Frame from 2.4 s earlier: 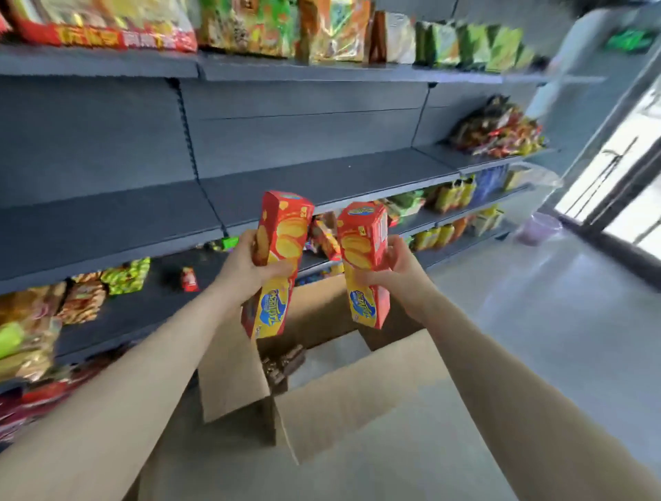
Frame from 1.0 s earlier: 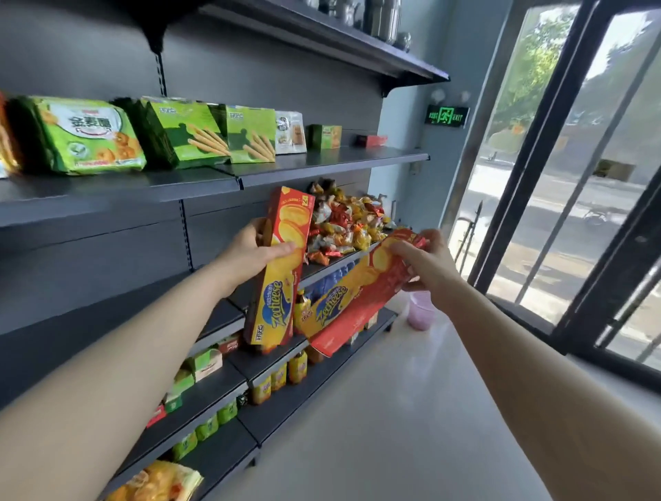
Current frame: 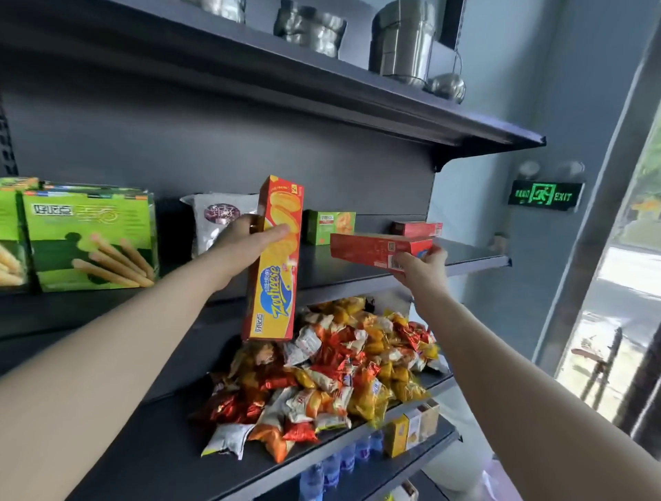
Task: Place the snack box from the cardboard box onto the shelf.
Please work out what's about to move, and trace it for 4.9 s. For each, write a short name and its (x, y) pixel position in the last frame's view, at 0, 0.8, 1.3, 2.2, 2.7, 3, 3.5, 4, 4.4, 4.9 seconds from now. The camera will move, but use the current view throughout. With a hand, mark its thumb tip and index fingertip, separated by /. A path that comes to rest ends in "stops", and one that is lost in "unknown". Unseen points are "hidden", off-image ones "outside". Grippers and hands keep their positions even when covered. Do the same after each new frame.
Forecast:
red and yellow cheese biscuit box: (380, 251) (393, 242) stops
red and yellow cheese biscuit box: (274, 258) (359, 232) (387, 222) (402, 214) (396, 222) (396, 219) (416, 210) (412, 215) (417, 222) (409, 240)
left hand: (297, 224)/(284, 229) (372, 207)/(369, 222) (411, 212)/(411, 193) (409, 217)/(417, 192) (380, 237)/(370, 199) (378, 234)/(371, 200) (416, 223)/(420, 195) (413, 224)/(417, 204) (411, 225)/(422, 205) (417, 238)/(409, 226)
right hand: (394, 255)/(418, 249) (410, 236)/(417, 238) (432, 190)/(419, 196) (434, 225)/(431, 208) (438, 215)/(425, 217) (438, 213)/(425, 216) (434, 212)/(434, 207) (428, 223)/(429, 212) (428, 232)/(433, 218) (424, 246)/(415, 236)

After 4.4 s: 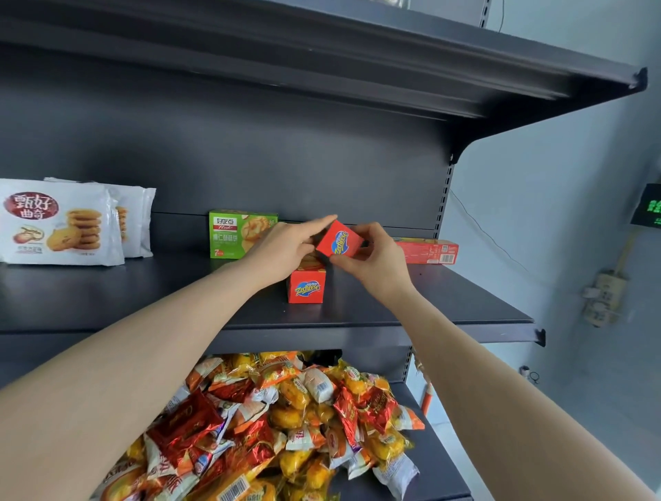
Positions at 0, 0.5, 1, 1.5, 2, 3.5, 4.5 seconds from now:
red and yellow cheese biscuit box: (307, 281) (298, 272) (303, 266) (306, 239) (306, 239) (306, 265) (248, 310)
red and yellow cheese biscuit box: (336, 241) (334, 267) (330, 266) (330, 256) stops
red and yellow cheese biscuit box: (419, 251) (419, 251) (419, 251) (419, 251) (418, 249) (363, 265) (301, 294)
left hand: (308, 245)/(333, 212) (315, 268)/(317, 245) (319, 278)/(324, 252) (373, 238)/(379, 224) (375, 247)/(387, 243) (322, 280)/(327, 252) outside
right hand: (331, 259)/(351, 235) (344, 282)/(334, 263) (360, 273)/(338, 259) (422, 243)/(409, 226) (417, 230)/(416, 235) (373, 275)/(356, 257) outside

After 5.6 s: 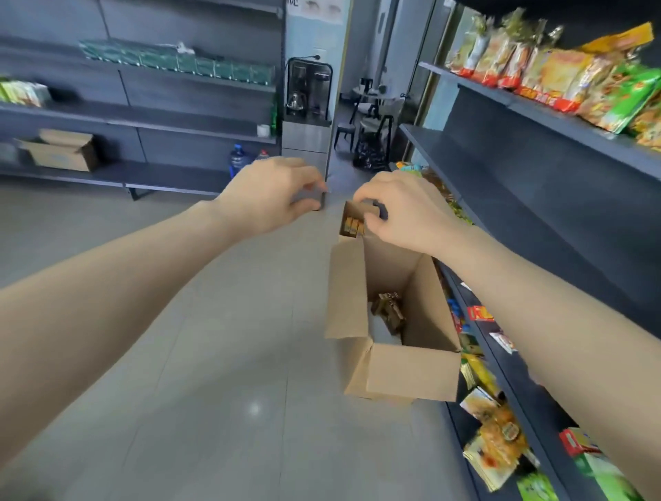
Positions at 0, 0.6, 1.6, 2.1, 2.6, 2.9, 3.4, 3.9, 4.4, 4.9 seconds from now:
red and yellow cheese biscuit box: hidden (360, 230) (360, 230) (360, 230) (360, 230) (360, 230) (356, 228) (357, 229) (353, 217) (365, 172)
red and yellow cheese biscuit box: hidden (371, 231) (371, 231) (371, 231) (371, 231) (371, 231) (365, 228) (367, 238) (365, 223) (380, 176)
left hand: (317, 204)/(319, 187) (290, 111)/(293, 105) (344, 107)/(347, 105) (360, 132)/(361, 132) (362, 183)/(365, 182) (358, 208)/(362, 207) (363, 220)/(362, 220) (363, 225)/(366, 217) (359, 210)/(359, 207) (369, 166)/(368, 164)
right hand: (371, 212)/(355, 202) (317, 119)/(311, 116) (356, 112)/(353, 111) (369, 138)/(367, 137) (369, 189)/(371, 188) (366, 216)/(371, 214) (361, 225)/(371, 223) (363, 233)/(369, 236) (365, 214)/(368, 222) (381, 163)/(378, 174)

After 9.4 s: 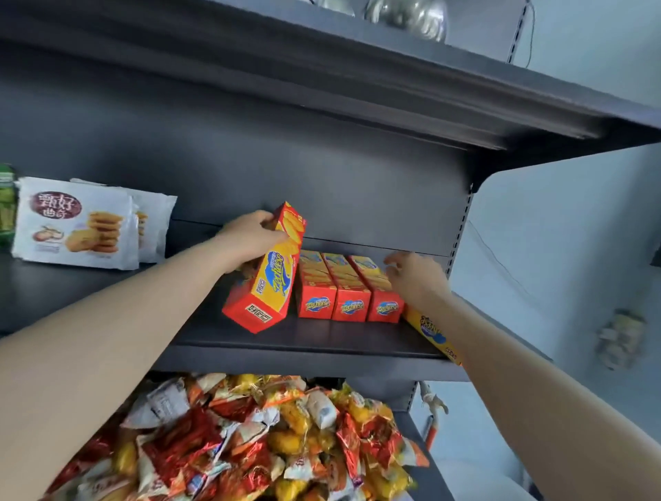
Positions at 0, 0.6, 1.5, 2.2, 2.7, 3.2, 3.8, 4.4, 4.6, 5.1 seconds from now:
red and yellow cheese biscuit box: (314, 284) (326, 284) (292, 300) (303, 309) (305, 297) (310, 243) (315, 315) (315, 313) (323, 314) (337, 275)
red and yellow cheese biscuit box: (346, 287) (347, 273) (363, 293) (347, 274) (347, 274) (350, 275) (354, 277) (367, 284) (365, 282) (360, 249)
red and yellow cheese biscuit box: (266, 269) (224, 292) (199, 291) stops
red and yellow cheese biscuit box: (432, 329) (469, 330) stops
left hand: (288, 233)/(274, 216) (252, 280)/(261, 255) (290, 308)/(279, 269) (267, 306)/(284, 277) (269, 252)/(265, 261) (303, 257)/(300, 246) (307, 309)/(329, 282) (338, 268)/(340, 262) (366, 309)/(355, 285) (334, 272)/(309, 229)
right hand: (392, 267)/(386, 266) (349, 279)/(348, 284) (366, 291)/(357, 291) (357, 311)/(342, 286) (355, 300)/(346, 283) (347, 288)/(338, 276) (381, 286)/(388, 282) (402, 284)/(389, 276) (385, 277)/(389, 273) (386, 259)/(380, 250)

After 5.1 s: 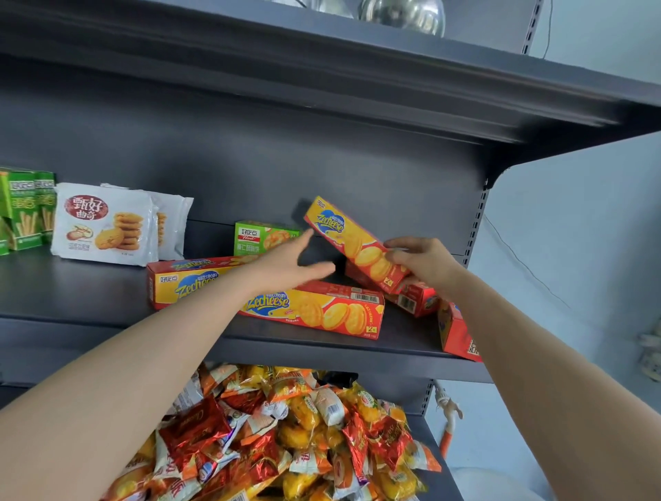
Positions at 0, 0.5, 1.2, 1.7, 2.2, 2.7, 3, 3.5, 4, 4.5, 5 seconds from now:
red and yellow cheese biscuit box: (357, 245) (339, 247) (282, 322) (327, 311) (353, 305) (338, 292) (338, 292) (338, 292) (338, 292) (338, 292) hidden
red and yellow cheese biscuit box: (403, 292) (403, 292) (403, 292) (403, 292) (405, 272) (382, 231) (347, 246) (329, 333) (319, 319) (290, 331) (290, 331)
red and yellow cheese biscuit box: (201, 281) (201, 281) (201, 281) (201, 281) (201, 281) (201, 281) (201, 281) (201, 281) (219, 278) (183, 241) (262, 294)
left hand: (333, 268)/(311, 227) (270, 226)/(270, 208) (233, 306)/(229, 269) (294, 302)/(284, 264) (344, 308)/(336, 272) (308, 213)/(280, 206) (291, 232)/(290, 237) (285, 314)/(277, 280) (234, 278)/(205, 239) (157, 266)/(133, 231) (207, 297)/(205, 250)
right hand: (387, 256)/(383, 247) (385, 254)/(377, 246) (349, 308)/(344, 289) (418, 259)/(411, 256) (402, 284)/(397, 265) (393, 258)/(389, 217) (381, 268)/(379, 226) (387, 324)/(379, 291) (345, 298)/(356, 265) (278, 244)/(295, 215) (331, 287)/(339, 259)

